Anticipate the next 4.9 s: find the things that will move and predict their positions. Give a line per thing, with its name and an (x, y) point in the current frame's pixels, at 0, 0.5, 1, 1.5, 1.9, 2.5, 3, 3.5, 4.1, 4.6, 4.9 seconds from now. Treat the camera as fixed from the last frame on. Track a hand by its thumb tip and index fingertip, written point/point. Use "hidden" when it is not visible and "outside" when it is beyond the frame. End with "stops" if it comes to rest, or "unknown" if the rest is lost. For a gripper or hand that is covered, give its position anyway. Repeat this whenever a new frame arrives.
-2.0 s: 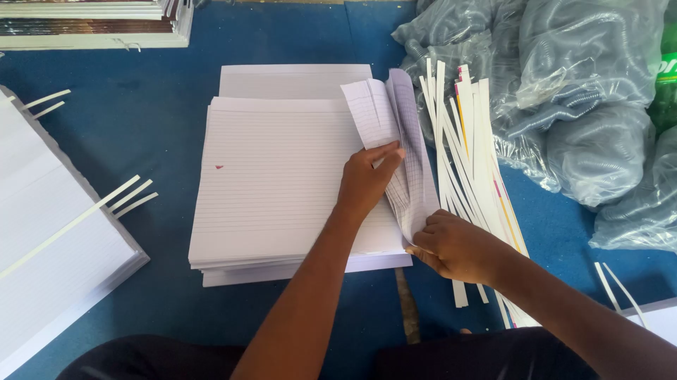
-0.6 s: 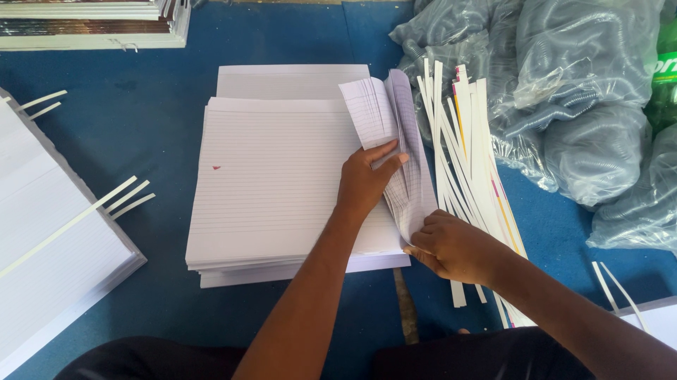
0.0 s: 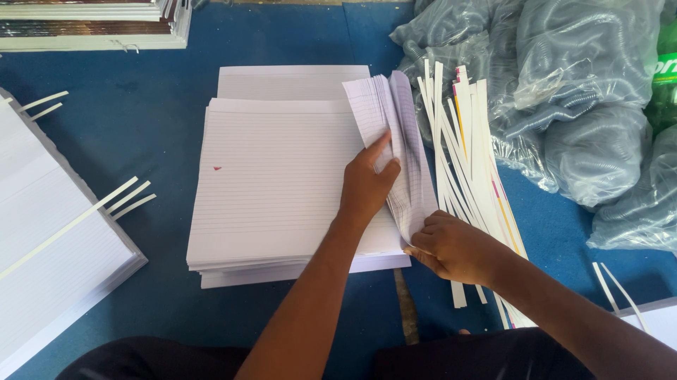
left hand: (397, 160)/(390, 132) (411, 157)/(400, 147) (405, 159)/(398, 148) (403, 160)/(397, 147) (397, 155)/(398, 134) (407, 152)/(395, 137) (405, 152)/(394, 136) (393, 152)/(398, 134) (408, 151)/(396, 137) (393, 155)/(389, 124) (400, 145)/(397, 139)

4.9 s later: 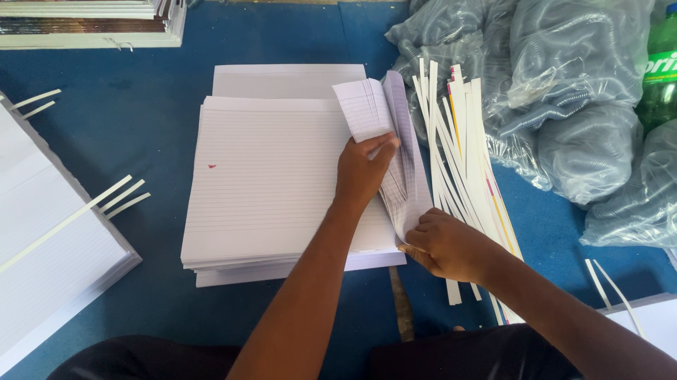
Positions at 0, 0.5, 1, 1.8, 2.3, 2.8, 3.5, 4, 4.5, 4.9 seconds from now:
left hand: (396, 144)/(393, 138) (403, 151)/(392, 136) (392, 155)/(377, 118) (407, 151)/(393, 138) (402, 152)/(391, 135) (388, 154)/(394, 135) (407, 153)/(393, 136) (390, 155)/(386, 124) (412, 151)/(395, 139) (409, 152)/(395, 140)

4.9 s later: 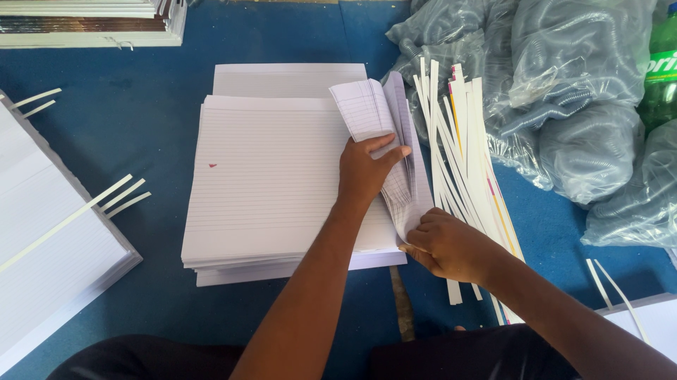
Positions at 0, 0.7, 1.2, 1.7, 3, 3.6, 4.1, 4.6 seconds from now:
left hand: (410, 152)/(395, 139) (409, 152)/(395, 138) (405, 153)/(395, 137) (394, 154)/(393, 122) (394, 156)/(379, 118) (414, 151)/(397, 140) (408, 153)/(396, 139) (393, 154)/(396, 129)

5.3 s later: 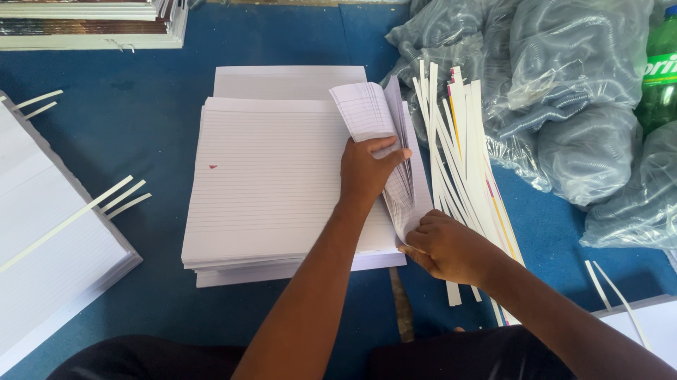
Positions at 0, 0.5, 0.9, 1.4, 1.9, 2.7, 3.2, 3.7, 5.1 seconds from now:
bunch of lined sheets with red mark: (307, 177) (307, 177) (308, 177) (308, 177) (309, 175) (315, 178) (321, 169) (329, 161) (590, 168)
left hand: (410, 155)/(395, 141) (408, 155)/(395, 141) (401, 157)/(394, 144) (396, 156)/(392, 143) (398, 155)/(375, 115) (401, 133)/(348, 119) (338, 117)/(318, 110) (319, 225)/(346, 235) (508, 195)/(494, 183)
right hand: (404, 255)/(417, 255) (403, 255)/(418, 255) (404, 257)/(418, 255) (407, 251)/(440, 243) (411, 173)/(406, 194) (410, 191)/(413, 193) (422, 196)/(420, 184) (431, 190)/(423, 181) (651, 244)/(641, 233)

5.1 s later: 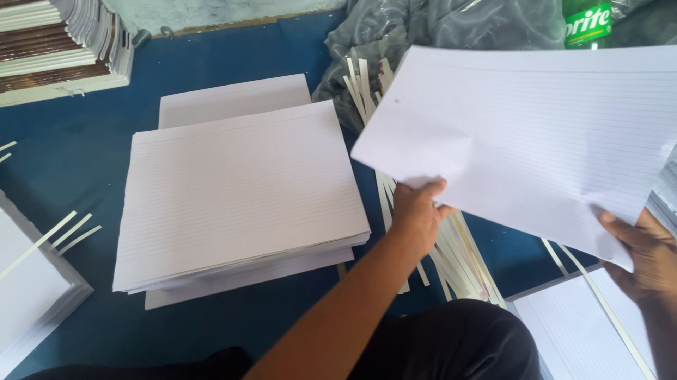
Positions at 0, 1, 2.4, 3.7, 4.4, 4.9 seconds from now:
bunch of lined sheets with red mark: (524, 142) (486, 171) (484, 177) (456, 186) stops
left hand: (444, 180)/(436, 171) (421, 244)/(436, 254) (382, 242)/(375, 225) (366, 225)/(354, 226) (360, 216)/(358, 214) (341, 205)/(347, 196)
right hand: (599, 211)/(595, 201) (587, 183)/(587, 172) (571, 191)/(605, 173) (389, 196)/(396, 188) (375, 191)/(365, 227) (360, 219)/(363, 244)

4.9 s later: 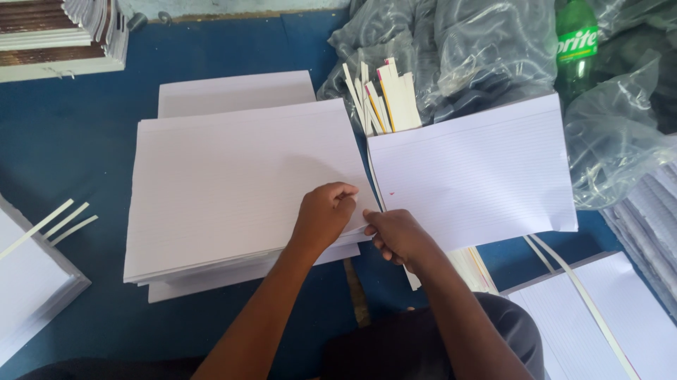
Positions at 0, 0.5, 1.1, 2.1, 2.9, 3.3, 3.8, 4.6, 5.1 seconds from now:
bunch of unmarked lined sheets: (248, 185) (251, 185) (255, 189) (254, 186) (260, 187) stops
left hand: (351, 197)/(355, 189) (354, 185)/(357, 179) (302, 150)/(338, 163) (287, 139)/(323, 147) (275, 147)/(309, 144) (280, 146)/(307, 146) (311, 131)/(323, 133) (323, 141)/(321, 137) (326, 154)/(332, 132)
right hand: (368, 212)/(369, 237) (367, 201)/(383, 226) (349, 215)/(355, 215) (349, 240)/(368, 247) (352, 246)/(370, 245) stops

